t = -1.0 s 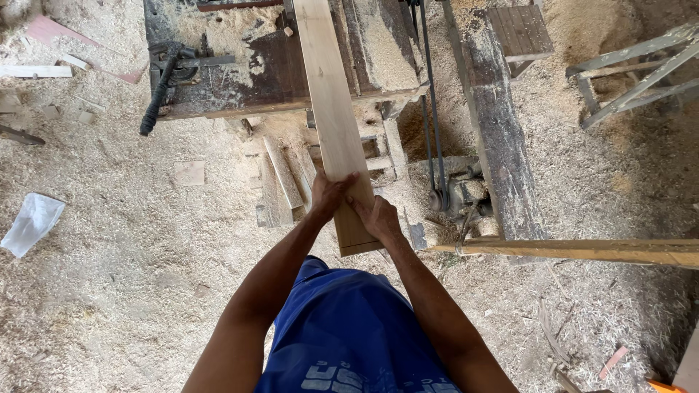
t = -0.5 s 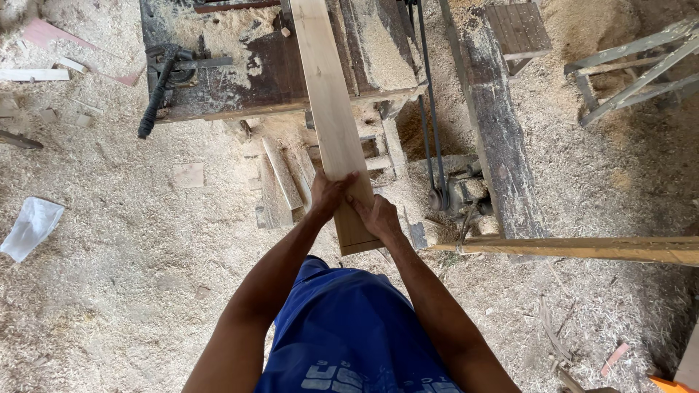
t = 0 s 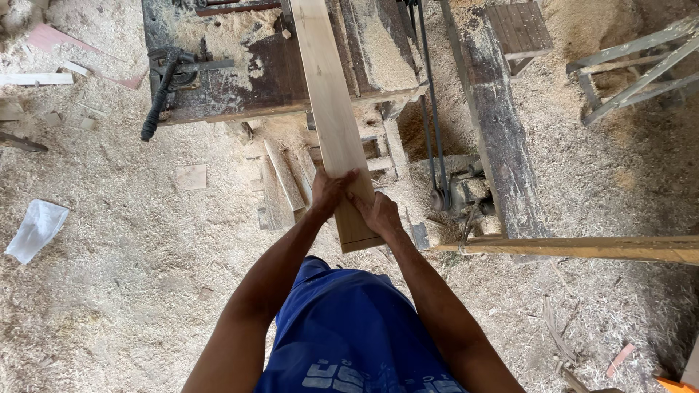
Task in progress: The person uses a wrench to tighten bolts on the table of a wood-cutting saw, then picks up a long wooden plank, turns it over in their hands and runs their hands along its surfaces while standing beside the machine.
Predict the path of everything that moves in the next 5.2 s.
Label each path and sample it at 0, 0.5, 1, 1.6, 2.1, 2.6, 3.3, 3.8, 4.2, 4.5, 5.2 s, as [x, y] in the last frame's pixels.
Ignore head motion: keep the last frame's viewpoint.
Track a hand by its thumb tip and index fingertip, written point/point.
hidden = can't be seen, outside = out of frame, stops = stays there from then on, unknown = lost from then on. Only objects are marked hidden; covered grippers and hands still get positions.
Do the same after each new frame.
long pale wooden plank: [332, 109] [345, 134] [393, 171] [485, 133] [394, 171] [375, 185] [350, 164] [338, 160] [337, 152] [335, 145] [333, 141]
left hand: [357, 168]/[331, 166] [363, 182]/[346, 183] [376, 211]/[397, 178] [443, 185]/[430, 163] [368, 201]/[384, 188] [381, 213]/[382, 203] [341, 168]/[360, 168] [343, 183]/[351, 183] [347, 176]/[359, 181] [346, 166]/[356, 173] [341, 169]/[352, 177]
right hand: [350, 196]/[371, 204] [364, 213]/[377, 226] [397, 242]/[396, 250] [397, 234]/[455, 200] [390, 251]/[419, 203] [380, 167]/[360, 162] [350, 281]/[382, 221] [338, 263]/[363, 212] [352, 253]/[366, 195] [350, 246]/[364, 186] [342, 245]/[359, 186]

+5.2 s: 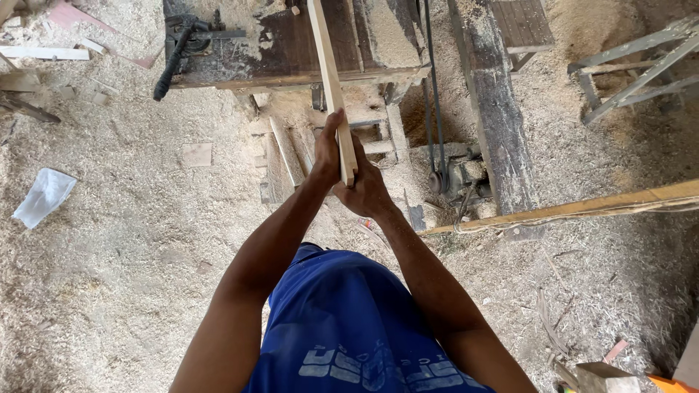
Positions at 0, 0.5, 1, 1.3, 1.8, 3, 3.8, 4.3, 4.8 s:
long pale wooden plank: [332, 87] [328, 88] [327, 83] [326, 76] [325, 54] [334, 13] [335, 10] [321, 72] [326, 109]
left hand: [338, 115]/[349, 130] [332, 115]/[342, 130] [330, 107]/[342, 123] [328, 97]/[339, 112] [327, 75]/[339, 93] outside outside/[351, 1] [326, 106]/[338, 120] [340, 149]/[344, 146]
right hand: [337, 184]/[355, 128] [324, 182]/[345, 129] [330, 181]/[347, 120] [332, 171]/[347, 109] [330, 153]/[347, 92] [298, 6]/outside [315, 48]/[322, 19] [321, 178]/[337, 120] [327, 223]/[345, 161]

